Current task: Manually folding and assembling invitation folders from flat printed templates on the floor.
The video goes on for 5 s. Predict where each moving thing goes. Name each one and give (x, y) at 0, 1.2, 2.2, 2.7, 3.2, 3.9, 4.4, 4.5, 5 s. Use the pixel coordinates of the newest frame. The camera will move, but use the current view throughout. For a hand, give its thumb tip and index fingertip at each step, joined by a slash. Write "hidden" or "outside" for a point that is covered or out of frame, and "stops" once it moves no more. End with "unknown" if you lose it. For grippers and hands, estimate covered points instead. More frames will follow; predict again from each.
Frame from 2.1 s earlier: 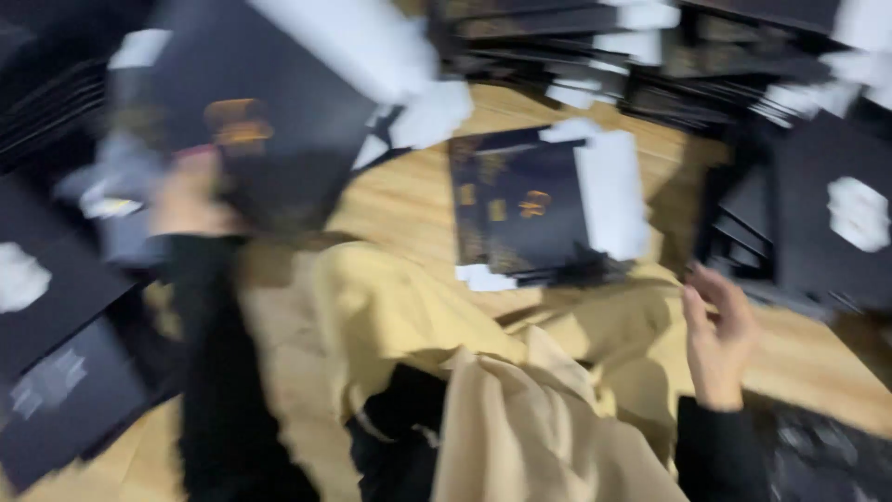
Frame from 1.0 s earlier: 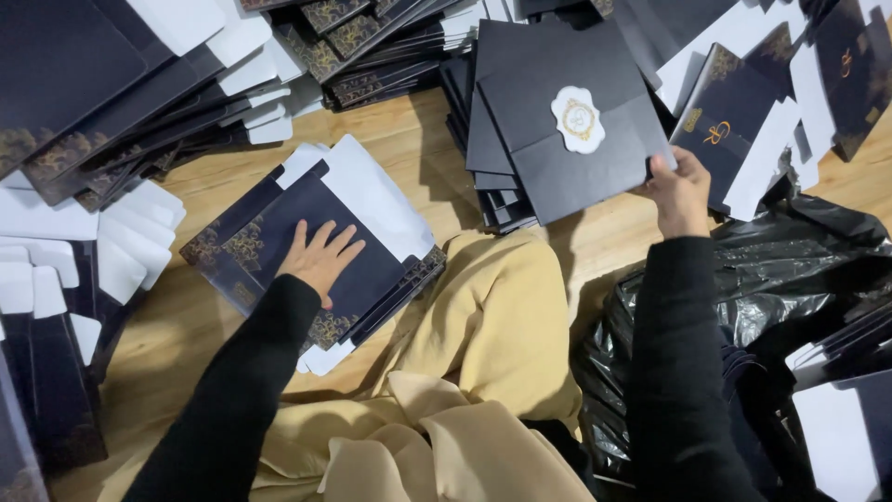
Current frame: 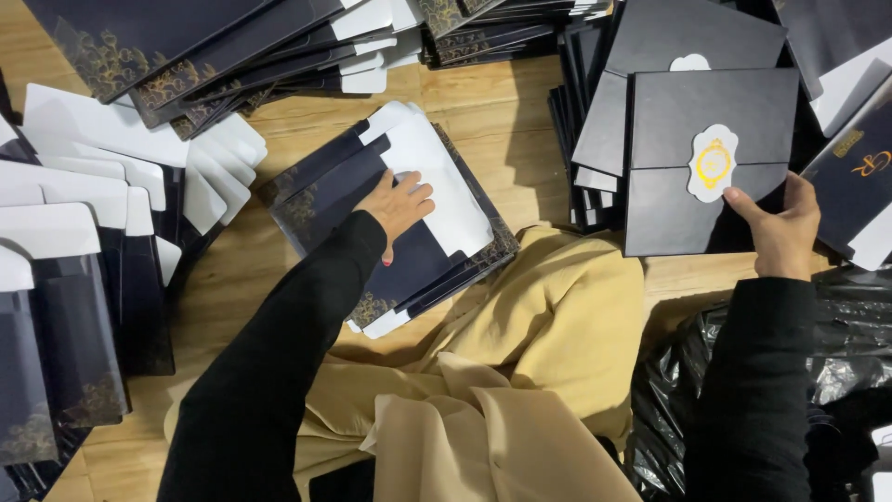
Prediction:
black invitation card with white and gold seal: (711, 162) (709, 165) (680, 366) (655, 369) (652, 382) (615, 390) (617, 421) (613, 419) (610, 447)
navy GR envelope with white flap: (379, 227) (296, 266) (477, 343) (490, 359) (494, 353) (449, 357) (444, 363) (449, 362) (453, 374)
left hand: (386, 261)/(424, 203) (326, 260)/(339, 264) (527, 361)/(551, 357) (534, 377)/(550, 373) (558, 301)/(561, 285) (524, 278)/(537, 269) (525, 286)/(538, 270) (522, 292)/(527, 273) (531, 309)/(524, 292)
right hand: (731, 190)/(780, 171) (743, 189)/(757, 178) (742, 357)/(786, 323) (715, 370)/(749, 342) (708, 379)/(740, 355) (664, 376)/(697, 345) (549, 306)/(554, 280) (544, 310)/(551, 282) (544, 325)/(557, 306)

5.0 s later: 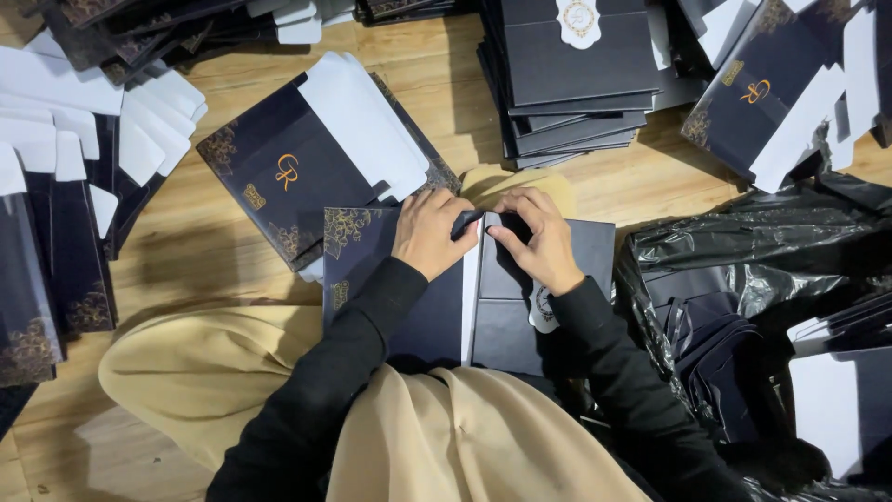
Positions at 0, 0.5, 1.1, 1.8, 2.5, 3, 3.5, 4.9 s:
black invitation card with white and gold seal: (544, 298) (544, 281) (545, 292) (543, 300) (546, 314) (545, 254) (561, 252) (563, 277)
navy GR envelope with white flap: (407, 289) (408, 268) (404, 277) (403, 281) (400, 293) (393, 240) (399, 238) (403, 255)
left hand: (476, 223)/(469, 210) (481, 204)/(472, 185) (485, 214)/(478, 199) (470, 227)/(468, 209) (481, 232)/(472, 220) (469, 168)/(464, 156) (478, 173)/(470, 159) (490, 194)/(483, 181)
right hand: (486, 228)/(497, 209) (485, 207)/(501, 186) (493, 228)/(502, 200) (485, 235)/(492, 208) (489, 241)/(495, 220) (543, 186)/(593, 145) (606, 233)/(633, 202) (613, 260)/(647, 236)

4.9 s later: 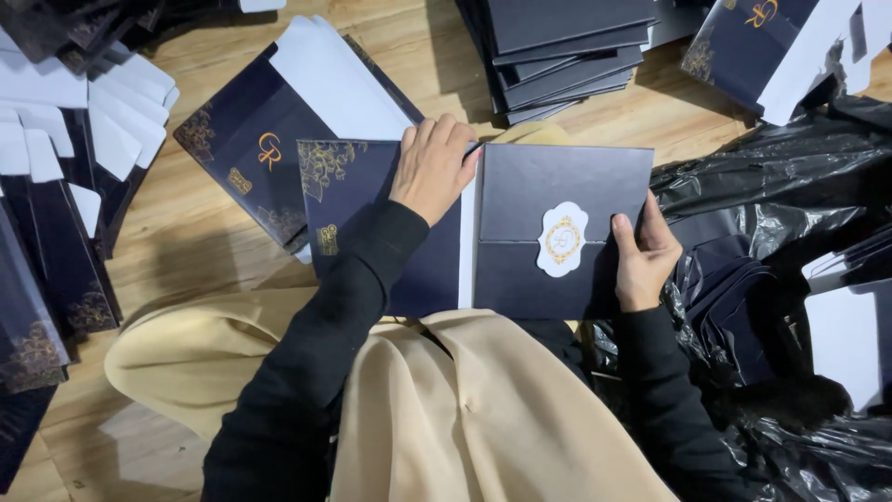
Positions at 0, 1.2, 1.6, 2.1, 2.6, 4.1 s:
black invitation card with white and gold seal: (562, 236) (541, 239) (532, 229) (554, 208) (567, 220) (576, 216)
navy GR envelope with white flap: (394, 227) (382, 231) (365, 230) (367, 215) (408, 230) (424, 235)
left hand: (478, 155)/(470, 142) (460, 165)/(458, 158) (291, 203)/(281, 198) (292, 198)/(301, 203) (358, 227)/(345, 212) (385, 239)/(368, 227)
right hand: (613, 212)/(646, 183) (596, 220)/(623, 184) (594, 207)/(615, 168) (623, 176)/(640, 137) (631, 190)/(641, 158) (633, 187)/(645, 153)

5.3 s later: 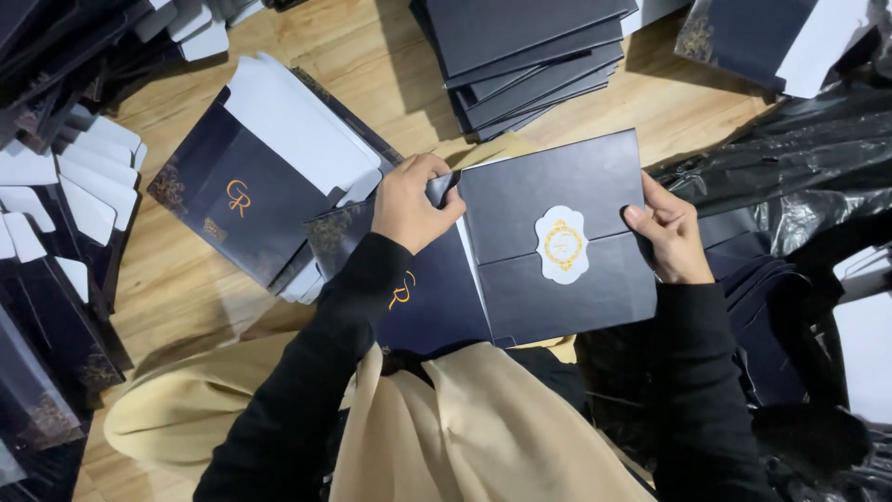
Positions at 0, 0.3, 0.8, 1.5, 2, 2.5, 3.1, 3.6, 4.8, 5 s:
black invitation card with white and gold seal: (560, 241) (560, 245) (555, 251) (558, 267) (566, 249) (641, 164) outside stops
navy GR envelope with white flap: (404, 279) (401, 277) (397, 274) (398, 283) (403, 281) (319, 249) (238, 247) (242, 340) (259, 396) (267, 381)
left hand: (453, 193)/(445, 176) (445, 192)/(443, 183) (444, 197)/(437, 181) (447, 207)/(447, 202) (463, 199)/(440, 183) (301, 177)/(274, 182) (173, 281)/(194, 264) (150, 400)/(230, 328) (234, 398)/(192, 347) (261, 371)/(209, 326)
right hand: (622, 205)/(632, 162) (630, 212)/(642, 167) (617, 228)/(638, 178) (622, 243)/(634, 195) (640, 217)/(643, 185) (721, 162)/(734, 132) (399, 140)/(409, 81) (238, 393)/(232, 367) (236, 357)/(223, 358) (250, 340)/(237, 339)

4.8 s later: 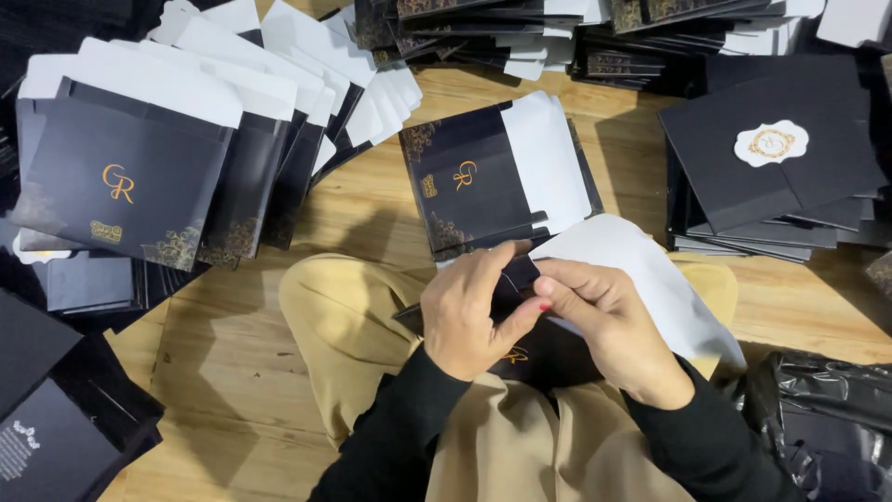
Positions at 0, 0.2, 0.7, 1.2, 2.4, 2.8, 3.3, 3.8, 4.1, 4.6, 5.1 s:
navy GR envelope with white flap: (544, 314) (543, 308) (542, 315) (544, 316) (537, 318) (528, 317) (527, 313) (506, 297) (505, 292) (552, 319) (559, 328)
left hand: (544, 301)/(522, 247) (548, 297)/(531, 242) (557, 298)/(544, 275) (563, 298)/(549, 284) (558, 295)/(532, 294) (542, 294)/(541, 255) (543, 270)/(534, 254) (480, 243)/(481, 241) (491, 271)/(482, 209) (552, 323)/(564, 246) (587, 323)/(603, 282)
right hand: (540, 275)/(514, 271) (557, 269)/(537, 263) (559, 290)/(565, 280) (575, 288)/(585, 282) (560, 275)/(562, 274) (563, 258)/(563, 240) (563, 252)/(564, 238) (640, 281)/(658, 245) (647, 290)/(632, 272) (612, 299)/(611, 278) (629, 318)/(625, 322)

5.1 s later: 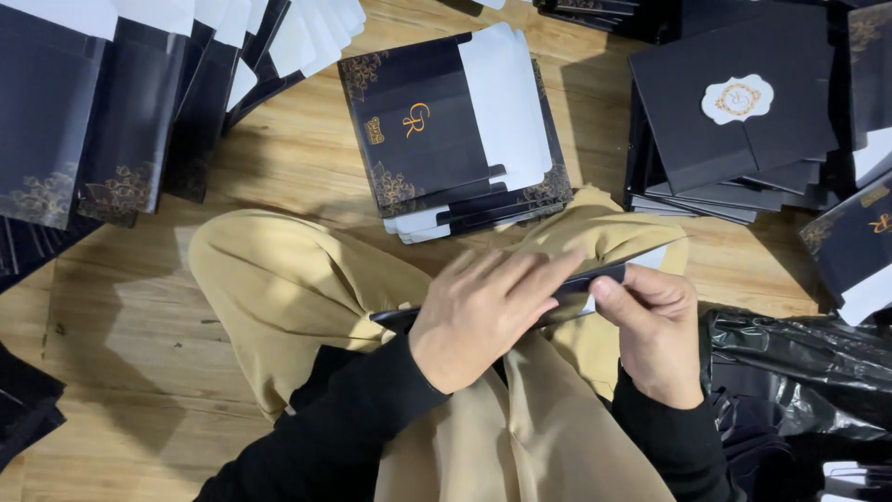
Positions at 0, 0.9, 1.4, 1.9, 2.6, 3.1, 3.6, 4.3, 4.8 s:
navy GR envelope with white flap: (523, 297) (555, 301) (573, 289) (571, 278) (577, 294) (544, 294) (534, 294) (546, 302) (559, 295)
left hand: (553, 292)/(575, 249) (591, 286)/(598, 263) (603, 267)/(598, 268) (606, 255)/(591, 256) (557, 302)/(549, 250) (551, 279)/(559, 205) (545, 281)/(560, 226) (557, 292)/(538, 262) (564, 311)/(535, 281)
right hand: (596, 286)/(591, 289) (610, 313)/(623, 297) (629, 299)/(640, 287) (636, 289)/(666, 275) (623, 298)/(631, 278) (618, 280)/(601, 270) (608, 281)/(594, 274) (598, 292)/(602, 281) (584, 297)/(584, 281)

